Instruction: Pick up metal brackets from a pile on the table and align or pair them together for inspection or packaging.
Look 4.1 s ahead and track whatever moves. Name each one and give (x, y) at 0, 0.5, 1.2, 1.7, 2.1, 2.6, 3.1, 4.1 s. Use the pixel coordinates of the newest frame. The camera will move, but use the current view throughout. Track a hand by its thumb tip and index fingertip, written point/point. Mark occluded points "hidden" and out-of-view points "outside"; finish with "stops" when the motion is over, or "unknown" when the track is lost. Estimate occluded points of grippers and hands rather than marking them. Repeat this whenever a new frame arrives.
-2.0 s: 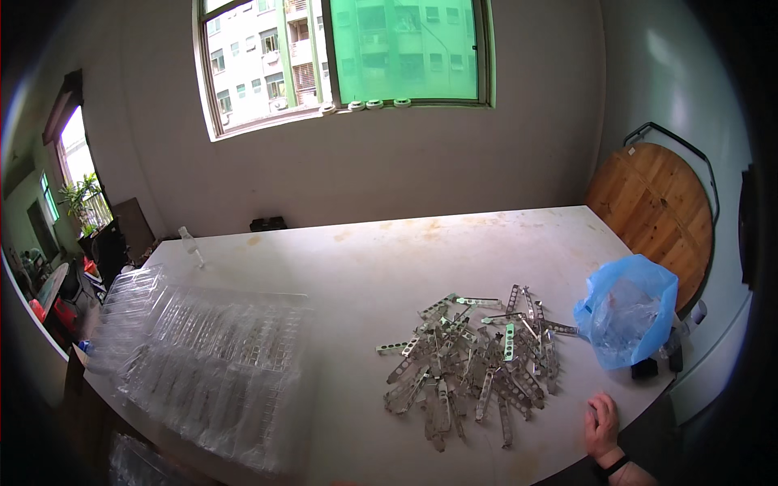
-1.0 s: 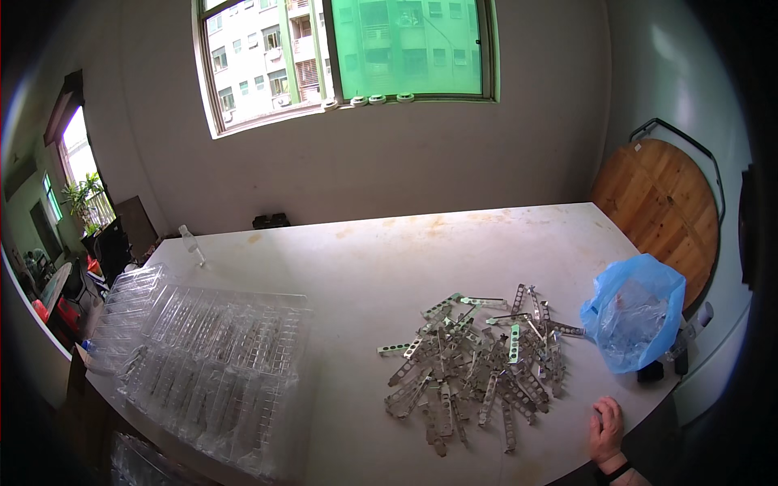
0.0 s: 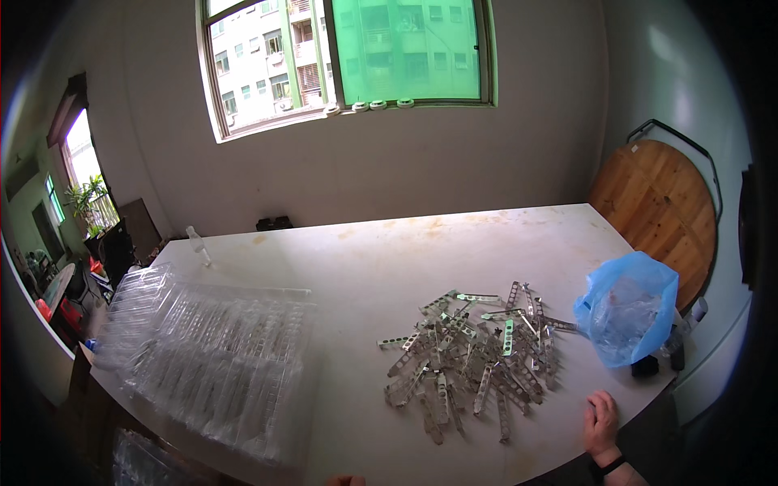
perforated metal bracket: hidden hidden hidden hidden hidden hidden (456, 436) (448, 458)
perforated metal bracket: (442, 392) (442, 392) (442, 392) (442, 392) (442, 392) (441, 397) (435, 429) (423, 437)
perforated metal bracket: hidden hidden hidden hidden hidden hidden (445, 432) (412, 445)
perforated metal bracket: (432, 418) (432, 418) (432, 418) (432, 418) (432, 418) (427, 412) (420, 441) (397, 450)
left hand: (357, 479)/(357, 482) (350, 465)/(351, 467) (351, 464)/(353, 470) (498, 461)/(497, 442) (490, 461)/(491, 438) (456, 451)/(446, 418) (434, 462)/(439, 446) (410, 460)/(412, 453)

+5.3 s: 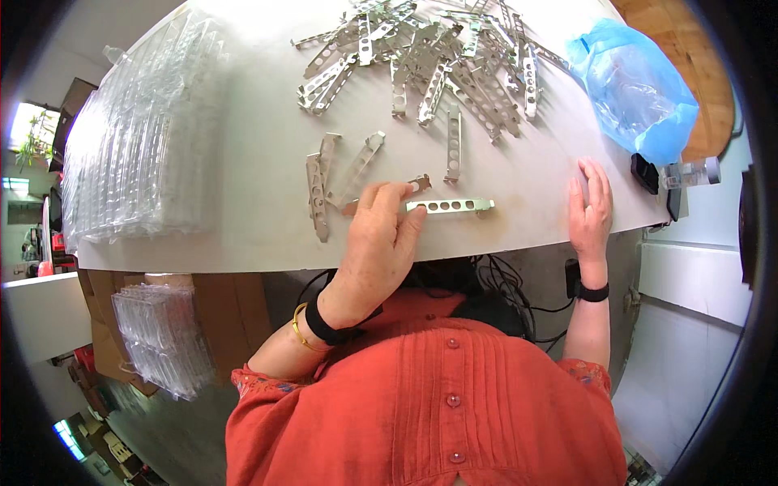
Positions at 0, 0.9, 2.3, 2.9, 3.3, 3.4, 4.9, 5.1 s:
perforated metal bracket: (389, 194) (371, 174) (386, 208) (399, 245) (384, 235) (381, 228) (382, 176) (399, 179)
perforated metal bracket: (453, 145) (453, 145) (453, 145) (453, 145) (458, 113) stops
left hand: (416, 208)/(413, 192) (345, 202)/(341, 194) (407, 239)/(406, 233) (419, 269)/(424, 259) (406, 257)/(410, 249) (403, 249)/(408, 246) (358, 206)/(352, 194) (378, 216)/(367, 205)
right hand: (577, 182)/(584, 163) (578, 183)/(585, 164) (581, 187)/(585, 168) (468, 232)/(464, 195) (456, 193)/(467, 161) (459, 205)/(467, 176) (466, 214)/(471, 192) (468, 216)/(459, 199)

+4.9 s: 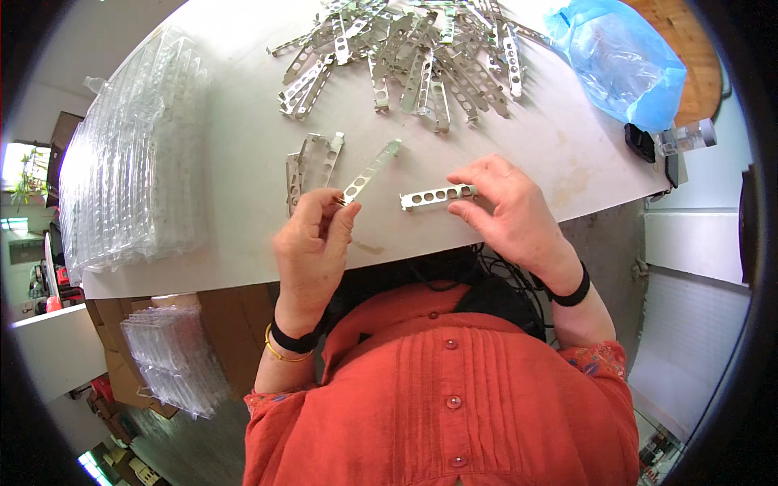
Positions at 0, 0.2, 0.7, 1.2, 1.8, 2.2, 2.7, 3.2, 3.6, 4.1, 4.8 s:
perforated metal bracket: (370, 174) (388, 175) (399, 172) (399, 173) (399, 173) (399, 173) (402, 174) (407, 176) (406, 176) (397, 175) (397, 176)
perforated metal bracket: (442, 196) (439, 197) (460, 201) (463, 202) (456, 190) (457, 192) (456, 190) (466, 172) stops
left hand: (349, 207)/(342, 196) (371, 215)/(358, 205) (391, 222)/(380, 203) (409, 236)/(408, 219) (432, 242)/(435, 229) (378, 225)/(373, 208) (394, 228)/(398, 215) (405, 238)/(412, 222) (419, 233)/(417, 218) (405, 229)/(401, 209) (401, 229)/(402, 219)
right hand: (460, 203)/(463, 179) (463, 205)/(451, 188) (485, 202)/(475, 191) (495, 194)/(484, 172) (505, 204)/(501, 177) (478, 231)/(473, 206) (447, 239)/(446, 219) (463, 219)/(463, 206) (458, 222)/(460, 208) stops

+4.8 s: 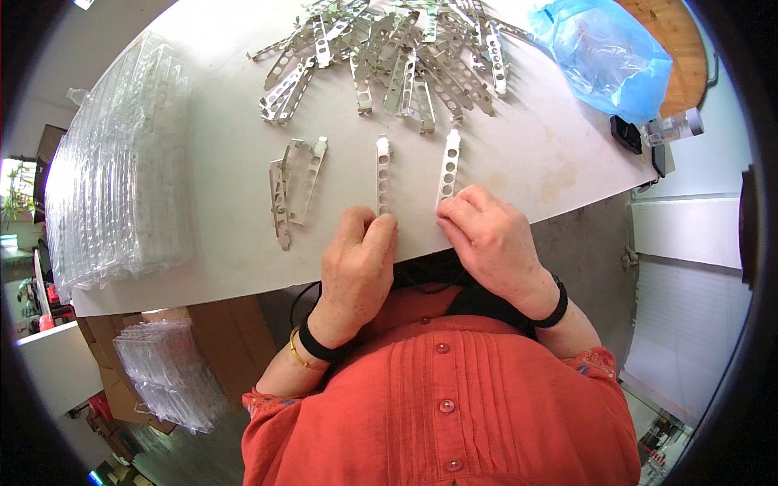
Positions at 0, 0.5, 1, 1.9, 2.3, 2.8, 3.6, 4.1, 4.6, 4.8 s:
perforated metal bracket: (383, 180) (371, 189) (361, 189) (385, 186) (387, 185) (399, 185) stops
perforated metal bracket: (449, 173) (464, 175) (480, 164) (460, 170) (448, 177) (428, 181) (418, 184) stops
left hand: (389, 233)/(390, 223) (379, 238)/(375, 229) (364, 233)/(363, 219) (379, 232)/(380, 222) (371, 226)/(372, 216) (398, 235)/(402, 221) (404, 235)/(409, 222) stops
right hand: (447, 225)/(448, 213) (483, 204)/(484, 205) (513, 191)/(501, 204) (476, 216)/(480, 201) (466, 225)/(466, 212) (447, 230)/(446, 217) (430, 235)/(430, 221) stops

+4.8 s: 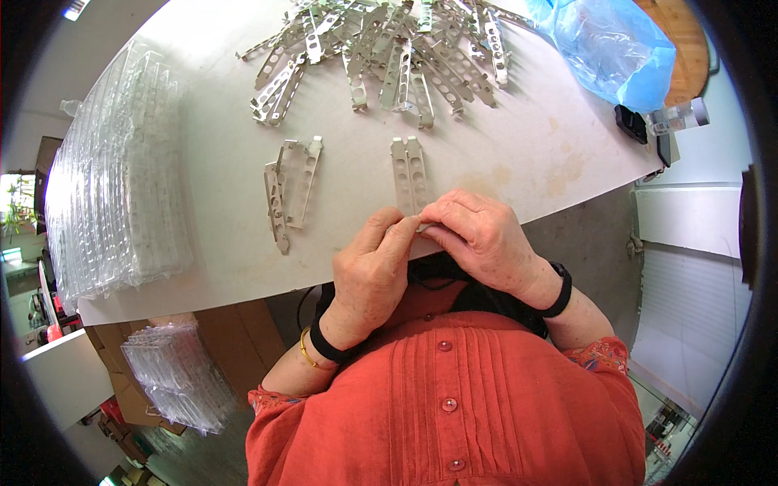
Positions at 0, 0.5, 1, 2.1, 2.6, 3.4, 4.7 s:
perforated metal bracket: (418, 181) (419, 180) (419, 181) (454, 180) (463, 172) (454, 183) (434, 181)
left hand: (407, 233)/(415, 218) (407, 233)/(414, 218) (406, 234)/(415, 218) (417, 225)/(396, 206) (404, 220)/(409, 215) (403, 198)/(416, 205) (399, 194)/(413, 200)
right hand: (434, 232)/(431, 217) (431, 231)/(431, 217) (432, 232)/(431, 216) (454, 228)/(468, 213) (483, 201)/(484, 195) (455, 204)/(458, 212) (437, 205)/(443, 212)

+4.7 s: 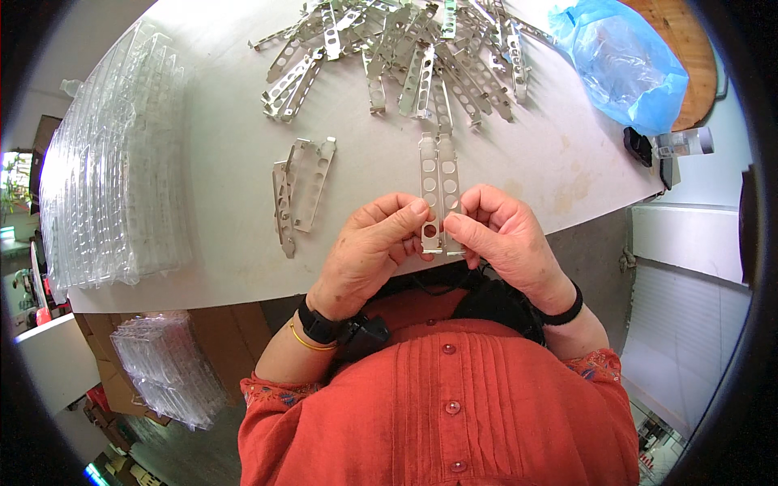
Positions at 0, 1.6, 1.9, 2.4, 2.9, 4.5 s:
perforated metal bracket: (430, 194) (431, 197) (430, 197) (431, 197) (430, 196) (447, 203)
left hand: (412, 203)/(426, 211) (417, 204)/(430, 216) (416, 204)/(428, 213) (418, 207)/(429, 217) (417, 206)/(429, 215) (433, 220)/(452, 221)
right hand: (452, 218)/(456, 224) (448, 222)/(455, 232) (448, 223)/(455, 232) (448, 223)/(455, 233) (448, 224)/(455, 233) (448, 228)/(443, 236)

